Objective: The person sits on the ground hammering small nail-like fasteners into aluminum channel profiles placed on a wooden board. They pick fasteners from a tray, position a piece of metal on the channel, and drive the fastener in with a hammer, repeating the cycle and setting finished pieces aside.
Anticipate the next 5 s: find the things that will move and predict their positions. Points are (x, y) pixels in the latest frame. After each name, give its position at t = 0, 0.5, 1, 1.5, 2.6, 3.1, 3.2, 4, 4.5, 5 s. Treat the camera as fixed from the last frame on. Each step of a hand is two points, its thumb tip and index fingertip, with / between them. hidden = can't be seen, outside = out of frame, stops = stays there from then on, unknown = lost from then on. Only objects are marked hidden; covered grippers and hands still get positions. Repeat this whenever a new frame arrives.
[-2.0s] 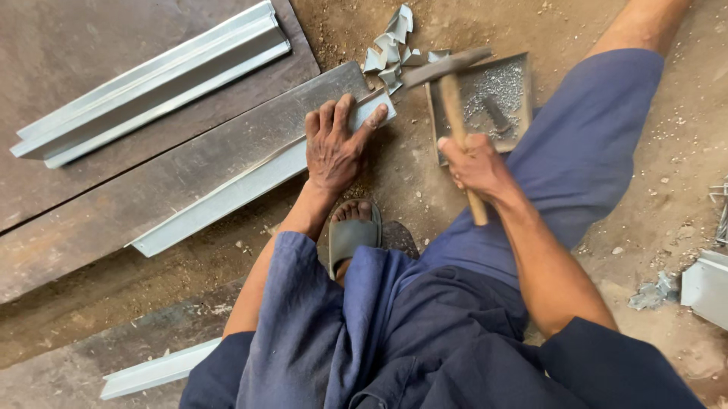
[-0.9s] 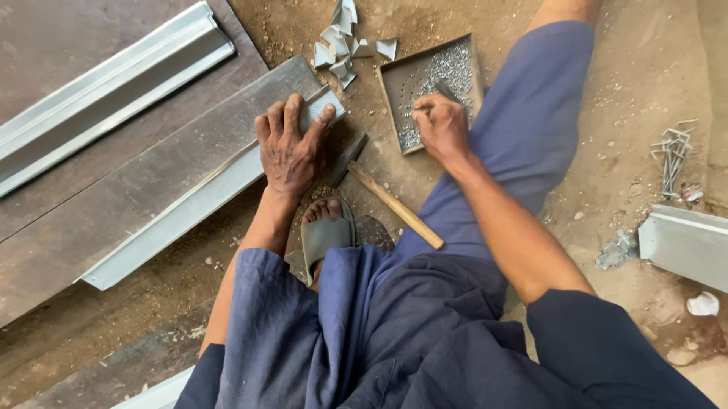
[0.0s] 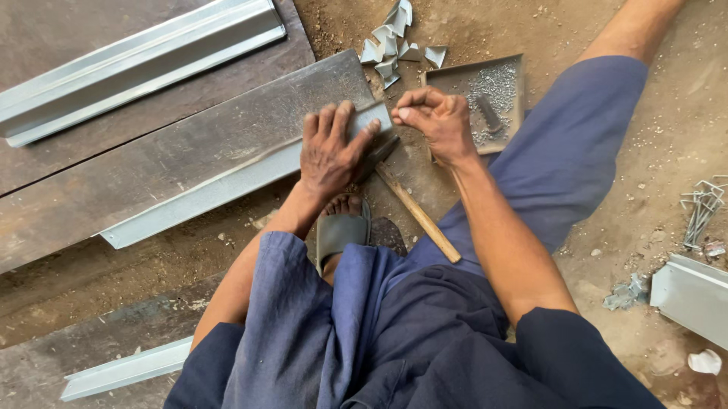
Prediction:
wooden-handled hammer: (407, 201) (407, 201) (407, 201) (407, 201) (417, 150) (442, 159) (407, 141) (436, 136) (492, 108) (445, 172)
left hand: (361, 136)/(376, 119) (369, 158)/(383, 139) (357, 135)/(371, 116) (370, 144)/(371, 79) (374, 132)/(391, 70) (374, 128)/(387, 71) (373, 127)/(385, 72) (376, 123)/(380, 68) (376, 121)/(379, 66) (377, 124)/(385, 63)
right hand: (399, 103)/(399, 101) (369, 106)/(367, 100) (374, 99)/(371, 89) (365, 100)/(372, 81) (432, 178)/(435, 198) (435, 177)/(431, 186) (421, 176)/(425, 189) (452, 172)/(427, 196) (486, 168)/(474, 193) (447, 184)/(446, 212)

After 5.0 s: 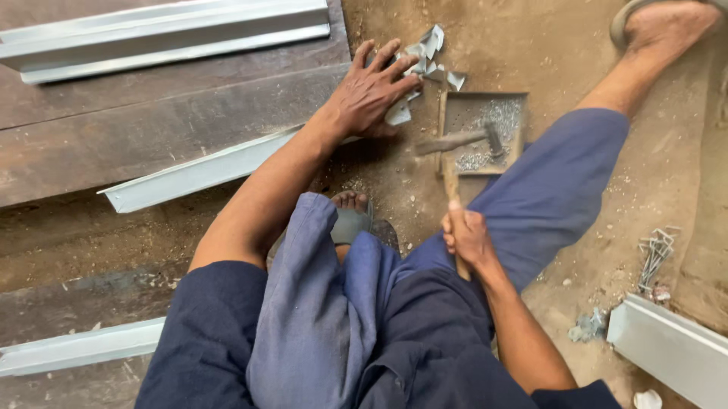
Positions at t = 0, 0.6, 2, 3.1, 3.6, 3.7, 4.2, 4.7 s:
wooden-handled hammer: (452, 187) (423, 192) (423, 134) (397, 196) (401, 194) (403, 195) (408, 192) (410, 193)
aluminum channel profile: (253, 155) (216, 155) (218, 117) (95, 171) (68, 292) (53, 308) (146, 291) (146, 291)
left hand: (399, 133)/(419, 80) (368, 119)/(376, 97) (331, 53)/(317, 66) (275, 98)/(318, 74) (226, 248)/(258, 214) (218, 286)/(234, 248) (221, 168)/(199, 138) (264, 26)/outside
right hand: (451, 200)/(446, 226) (424, 200)/(428, 224) (428, 162)/(424, 190) (396, 207)/(407, 217) (399, 207)/(415, 220) (397, 207)/(415, 219) (395, 209)/(414, 222) (399, 211)/(420, 223)

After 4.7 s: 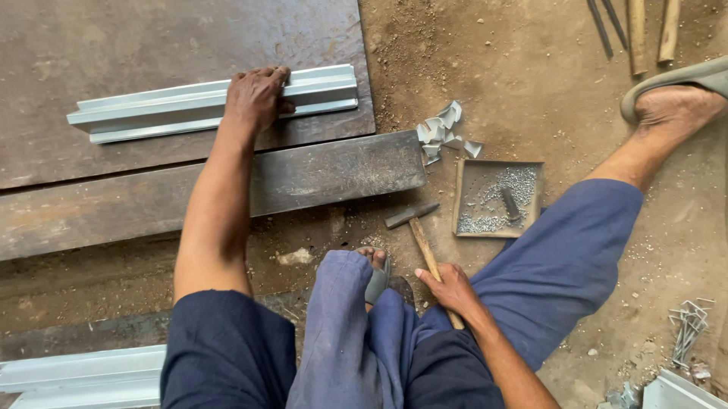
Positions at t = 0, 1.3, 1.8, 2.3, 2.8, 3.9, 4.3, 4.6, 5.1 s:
wooden-handled hammer: (428, 256) (442, 268) stops
aluminum channel profile: (216, 106) (232, 197) (245, 196) stops
small bent metal bracket: (473, 149) (466, 155) (484, 143) (426, 220) (421, 234) (414, 233) (420, 231) (429, 226) (433, 212)
left hand: (302, 105)/(293, 60) (325, 204)/(332, 166) (375, 208)/(374, 198) (430, 235)/(430, 230) (419, 228)/(422, 220) (432, 239)/(428, 209) (428, 232)/(424, 201) (431, 237)/(430, 237) (413, 229)/(393, 203)
right hand: (416, 270)/(436, 282) (456, 141)/(467, 136) (485, 129)/(486, 126) (446, 237)/(451, 217) (433, 247)/(442, 227) (424, 251)/(427, 233) (425, 247)/(428, 228) (433, 241)/(441, 221) (435, 226)/(444, 204)

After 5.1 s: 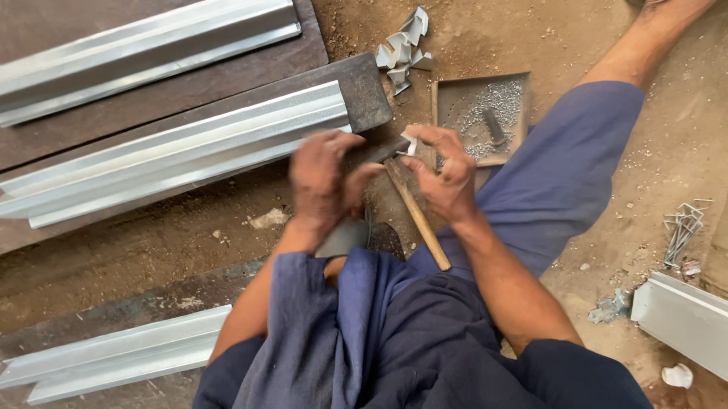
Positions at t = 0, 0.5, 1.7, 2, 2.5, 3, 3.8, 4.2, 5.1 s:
wooden-handled hammer: (409, 202) (409, 202) (409, 202) (409, 202) (426, 192) (454, 119) (487, 110) (460, 118) (457, 129)
aluminum channel profile: (180, 155) (226, 140) (219, 142) (222, 136) (230, 141) stops
small bent metal bracket: (408, 144) (393, 83) (384, 86) (383, 92) (387, 81) (387, 78) (384, 80) (383, 80) (378, 79)
left hand: (380, 167)/(352, 141) (352, 119)/(338, 87) (351, 111)/(341, 83) (384, 104)/(374, 75) (385, 92)/(377, 71) (383, 92)/(375, 71) (380, 92)/(372, 69) (379, 92)/(368, 70) (374, 97)/(366, 71)
right hand: (406, 160)/(413, 133) (391, 99)/(385, 84) (380, 88)/(387, 103) (396, 99)/(408, 113) (421, 208)/(429, 221) (452, 151)/(443, 179) (474, 141)/(454, 175) (466, 140)/(447, 175) (453, 141)/(439, 156)

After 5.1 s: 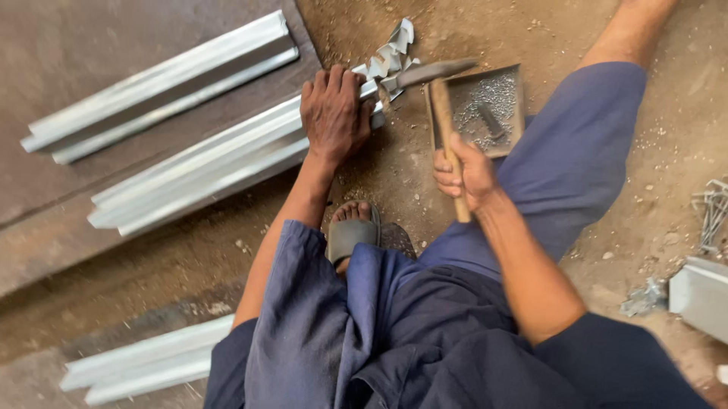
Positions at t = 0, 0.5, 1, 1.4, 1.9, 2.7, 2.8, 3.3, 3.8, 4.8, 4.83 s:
wooden-handled hammer: (446, 125) (431, 130) (419, 198) (423, 202) (423, 202) (423, 202) (423, 202) (423, 202) (435, 187) (395, 105) (397, 102)
aluminum channel profile: (239, 155) (236, 154) (249, 160) (234, 163) (208, 152) (216, 149) (215, 145) stops
left hand: (368, 104)/(357, 82) (365, 103)/(354, 81) (361, 96)/(382, 73) (378, 94)/(379, 81) (368, 45)/(368, 51) (375, 40)/(382, 67) (373, 36)/(378, 61) (370, 30)/(378, 63) (377, 43)/(384, 68) (383, 32)/(388, 53) (383, 32)/(388, 50)
right hand: (449, 138)/(438, 153) (442, 141)/(435, 169) (417, 198)/(428, 208) (450, 131)/(440, 127) (439, 129)/(440, 119) (379, 98)/(380, 89) (376, 92)/(374, 83) (391, 94)/(390, 90) (435, 205)/(437, 218) (413, 142)/(419, 158) (414, 141)/(420, 160)

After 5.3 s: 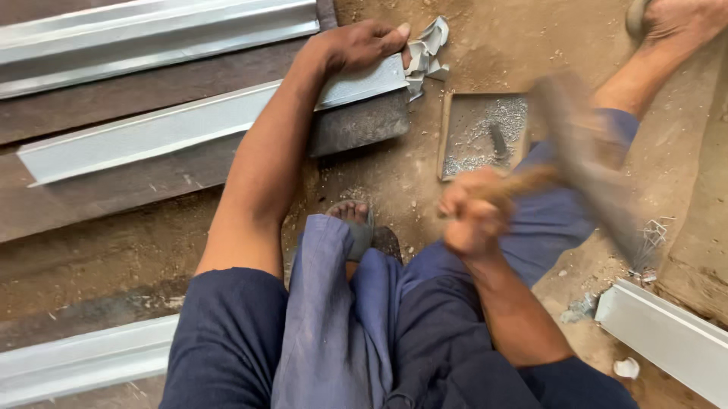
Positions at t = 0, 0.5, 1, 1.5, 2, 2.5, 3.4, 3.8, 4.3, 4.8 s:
wooden-handled hammer: (532, 180) (436, 129) (483, 122) (421, 204) (452, 189) (471, 148) (415, 213) stops
aluminum channel profile: (210, 119) (210, 115) (208, 116) (291, 151) (255, 160) (259, 160) (260, 171) (252, 166) (248, 163) (254, 178)
left hand: (417, 29)/(411, 61) (418, 25)/(411, 52) (404, 52)/(407, 43) (375, 143)/(404, 118) (361, 138)/(404, 117) (371, 139)/(404, 117) (377, 140)/(402, 122) (376, 138)/(400, 121) (377, 139)/(398, 121) (382, 165)/(404, 151)
right hand: (463, 177)/(450, 181) (444, 182)/(441, 186) (475, 156)/(460, 186) (397, 218)/(409, 234) (435, 206)/(445, 224) (446, 171)/(457, 193) (467, 142)/(462, 146) (462, 133)/(459, 135) (425, 127)/(430, 121) (404, 118)/(405, 113)

